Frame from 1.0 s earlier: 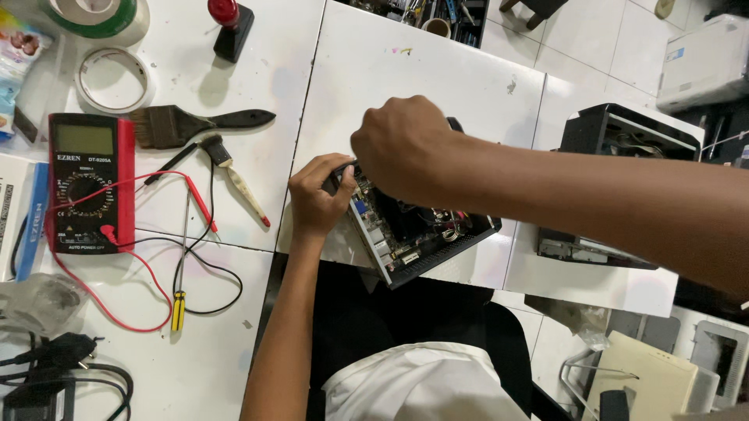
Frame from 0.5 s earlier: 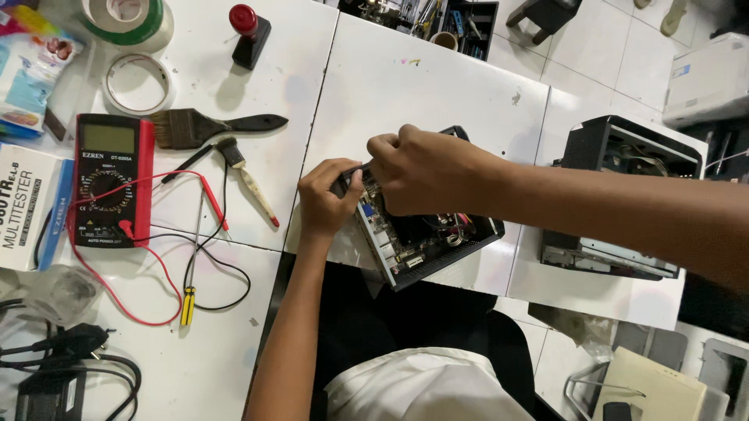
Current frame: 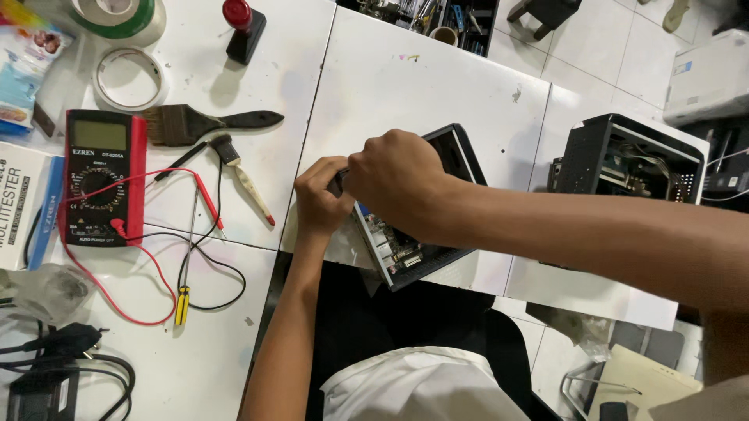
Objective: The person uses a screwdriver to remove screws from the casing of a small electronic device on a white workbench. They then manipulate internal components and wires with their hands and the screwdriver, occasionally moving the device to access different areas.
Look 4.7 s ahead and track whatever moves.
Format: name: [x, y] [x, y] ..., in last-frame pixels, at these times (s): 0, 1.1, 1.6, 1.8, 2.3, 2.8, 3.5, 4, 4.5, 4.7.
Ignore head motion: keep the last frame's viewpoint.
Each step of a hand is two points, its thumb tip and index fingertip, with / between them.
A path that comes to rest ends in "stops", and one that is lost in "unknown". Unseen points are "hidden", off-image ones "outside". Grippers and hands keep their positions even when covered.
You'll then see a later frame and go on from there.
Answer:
small open black mini PC case: [414, 210] [422, 213] [389, 199] [394, 189] [390, 195] [404, 208] [418, 227] stops
green-handled screwdriver: hidden hidden hidden [311, 167] [290, 133] stops
yellow-handled screwdriver: [185, 278] [185, 278] [185, 278] [185, 278] [291, 244] [473, 186] [439, 177] [434, 178] [426, 176] hidden
left hand: [359, 168]/[357, 168] [352, 173]/[350, 169] [303, 183]/[303, 177] [307, 183]/[303, 182] [311, 190]/[311, 181] [336, 178]/[342, 164] [356, 171]/[350, 172] stops
right hand: [382, 177]/[398, 188] [423, 151]/[425, 142] [302, 139]/[299, 140] [240, 185]/[221, 174] [161, 329]/[164, 308] [467, 184]/[465, 172] [436, 179]/[432, 173] [432, 181]/[427, 174] [429, 181]/[423, 174] [408, 191]/[403, 180]

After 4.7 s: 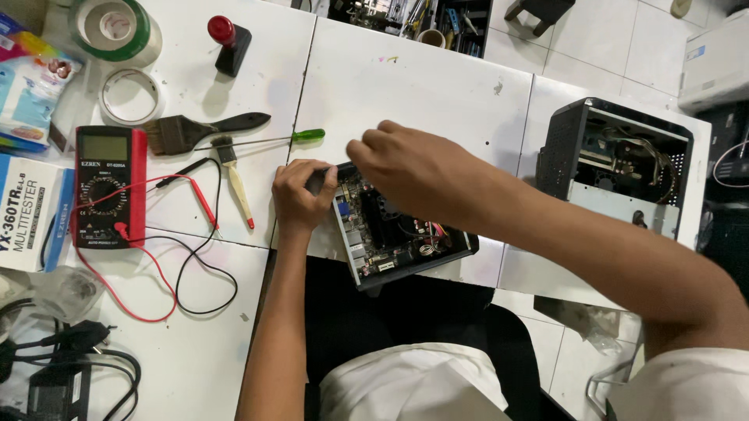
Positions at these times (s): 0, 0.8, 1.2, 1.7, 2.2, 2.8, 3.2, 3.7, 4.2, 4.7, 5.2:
right hand: [377, 182]/[372, 171] [354, 169]/[362, 175] [374, 154]/[378, 158] [341, 183]/[348, 191] [346, 174]/[353, 193] [364, 159]/[369, 179] [352, 154]/[354, 162] [364, 175]/[374, 187] [342, 178]/[353, 189] [344, 169]/[349, 180] [363, 150]/[363, 158]

